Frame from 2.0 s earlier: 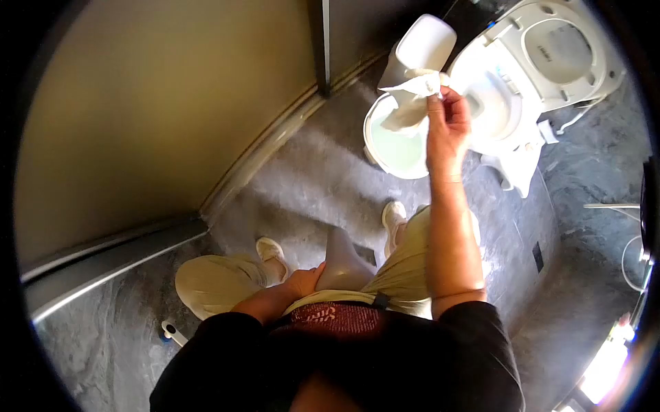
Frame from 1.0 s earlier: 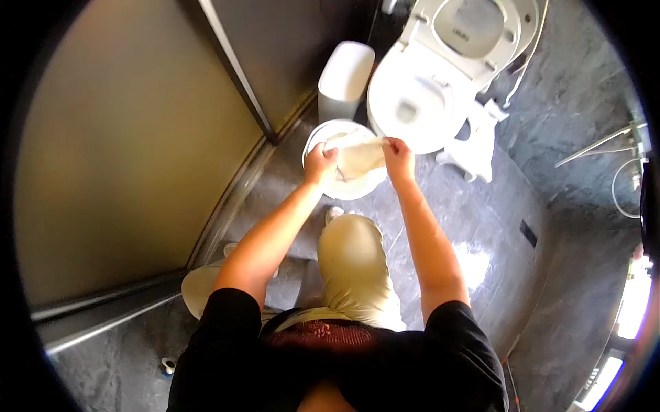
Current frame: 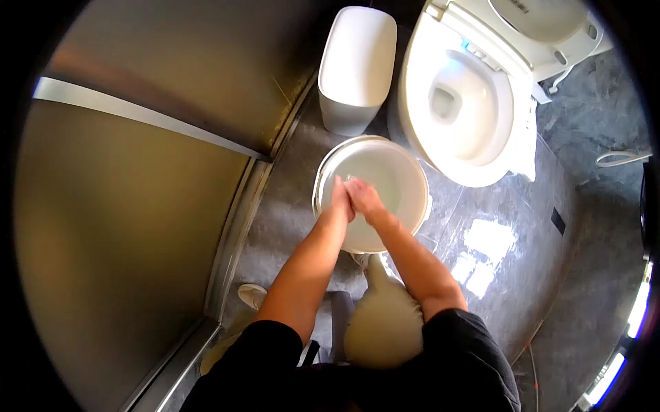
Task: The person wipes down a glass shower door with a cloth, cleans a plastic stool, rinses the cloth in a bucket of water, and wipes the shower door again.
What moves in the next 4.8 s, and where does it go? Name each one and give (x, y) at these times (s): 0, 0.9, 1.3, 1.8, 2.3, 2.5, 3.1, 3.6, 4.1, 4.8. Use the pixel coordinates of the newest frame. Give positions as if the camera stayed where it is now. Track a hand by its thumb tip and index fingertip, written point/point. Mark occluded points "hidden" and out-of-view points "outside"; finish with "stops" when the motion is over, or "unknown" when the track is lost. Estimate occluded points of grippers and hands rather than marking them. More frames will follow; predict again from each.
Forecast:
white cloth: (349, 183) (369, 194) (344, 188) (359, 185) (365, 188) (347, 188) (365, 184) (362, 191) (368, 181) (370, 202)
left hand: (343, 173)/(354, 185) (339, 170)/(344, 171) (336, 178)/(357, 183) (343, 172)/(355, 180) (334, 176)/(338, 178) (327, 179)/(341, 183) (344, 174)/(350, 181) (351, 186)/(349, 187) (366, 186)/(365, 183) (196, 264)/(199, 259)
right hand: (345, 190)/(347, 191) (366, 187)/(373, 185) (345, 199)/(353, 200) (359, 172)/(365, 179) (368, 182)/(375, 181) (343, 189)/(347, 193) (373, 166)/(378, 172) (361, 185)/(362, 187) (372, 168)/(359, 169) (362, 165)/(359, 189)

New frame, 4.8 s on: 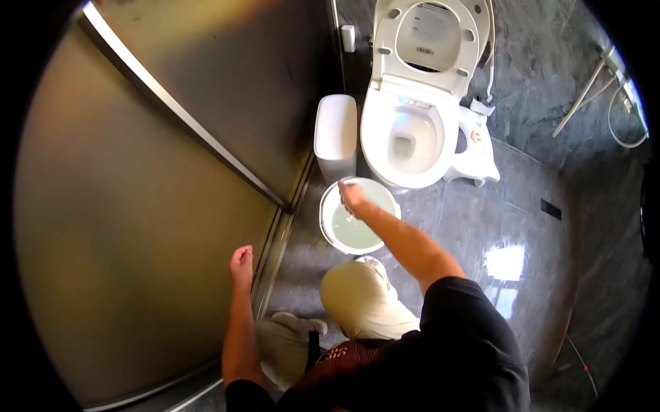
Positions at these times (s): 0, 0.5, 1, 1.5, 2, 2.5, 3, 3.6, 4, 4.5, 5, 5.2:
white cloth: (349, 203) (382, 195) (314, 251) (208, 332) (230, 343) (221, 343) (225, 343) (229, 324) (248, 346) (219, 346) hidden hidden
left hand: (248, 250)/(250, 248) (223, 273)/(224, 270) (225, 293)/(224, 285) (194, 337)/(193, 326) (214, 342)/(203, 329) (215, 339)/(211, 327) (197, 337)/(200, 329) (246, 339)/(237, 329) (292, 386)/(286, 371) (198, 353)/(195, 346) (176, 346)/(171, 353) (174, 344)/(174, 351)
right hand: (339, 183)/(341, 197) (375, 183)/(370, 190) (395, 195)/(395, 187) (215, 327)/(209, 317) (214, 327)/(216, 315) (206, 334)/(210, 324) (209, 338)/(208, 336) (233, 331)/(227, 325) (262, 315)/(241, 314) (195, 320)/(189, 331) unknown

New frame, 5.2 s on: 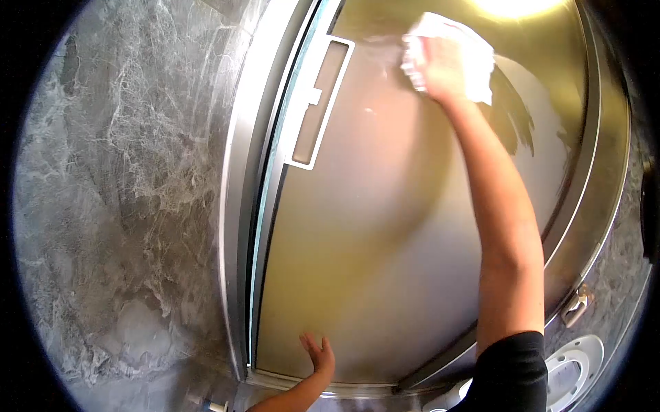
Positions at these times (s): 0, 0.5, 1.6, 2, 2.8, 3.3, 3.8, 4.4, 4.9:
white cloth: (450, 58) (380, 52) (345, 219) (362, 109) (353, 119) (355, 114) (361, 104) (325, 168) (349, 130)
frosted glass sliding door: (428, 154) (428, 154) (435, 164) (444, 159) hidden hidden (455, 159) (457, 161) hidden
right hand: (422, 58)/(431, 41) (369, 53)/(347, 34) (334, 223)/(321, 204) (344, 119)/(348, 83) (338, 115)/(326, 101) (333, 118)/(333, 109) (337, 110)/(337, 99) (322, 169)/(310, 156) (339, 126)/(317, 119)

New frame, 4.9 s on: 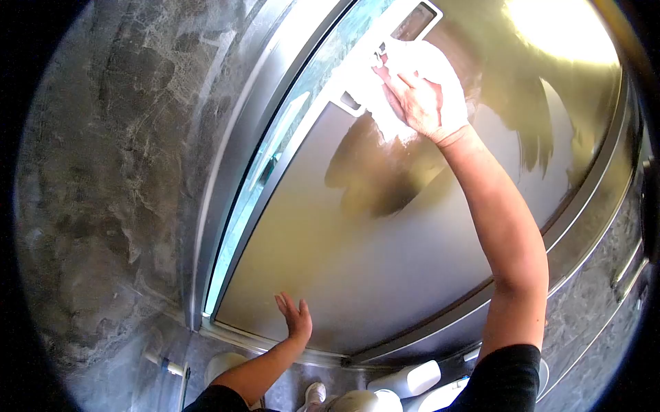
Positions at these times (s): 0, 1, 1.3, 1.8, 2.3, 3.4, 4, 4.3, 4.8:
white cloth: (412, 91) (451, 58) (403, 148) (497, 69) (566, 150) (572, 186) (553, 176) (455, 149) (515, 190)
frosted glass sliding door: hidden hidden (463, 156) (451, 143) (432, 131) (434, 151) (427, 144) (434, 155) (453, 180)
right hand: (402, 82)/(383, 65) (427, 44)/(423, 27) (385, 143)/(388, 114) (482, 49)/(493, 36) (559, 130)/(562, 132) (573, 169)/(573, 172) (547, 160)/(552, 159) (444, 157)/(454, 133) (506, 195)/(520, 173)

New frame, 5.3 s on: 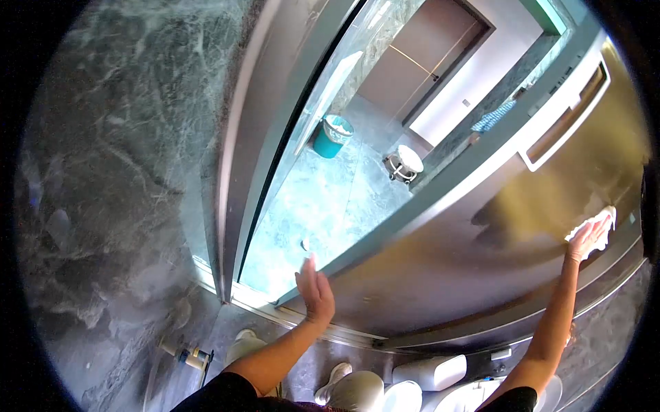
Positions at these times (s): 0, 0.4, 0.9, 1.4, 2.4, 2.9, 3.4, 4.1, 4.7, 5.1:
white cloth: (592, 231) (588, 249) stops
frosted glass sliding door: (552, 216) (553, 236) (551, 246) (550, 246) (556, 243) stops
left hand: (321, 277)/(317, 261) (349, 279)/(350, 274) (364, 286)/(364, 280) stops
right hand: (590, 221)/(606, 215) (588, 241)/(595, 237) (590, 250)/(596, 244) stops

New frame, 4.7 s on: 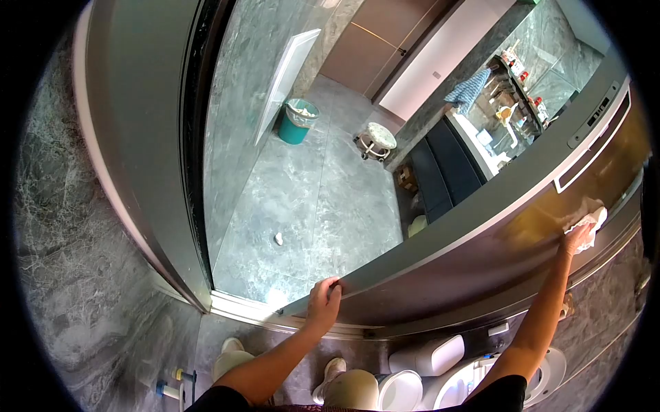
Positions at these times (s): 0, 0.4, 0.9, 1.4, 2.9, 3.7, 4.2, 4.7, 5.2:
white cloth: (587, 229) (586, 229) (583, 230) (562, 219) (520, 225) (437, 268) (479, 253) (537, 253) (549, 193)
frosted glass sliding door: (556, 220) (557, 220) (554, 223) (557, 223) (559, 220) (554, 219) (553, 219) (540, 212) (524, 196)
right hand: (588, 222)/(593, 218) (589, 223)/(593, 217) (586, 224)/(591, 220) (545, 216)/(564, 199) (493, 213)/(537, 197) (415, 271)/(420, 264) (501, 257)/(490, 221) (522, 245)/(548, 237) (526, 191)/(559, 170)

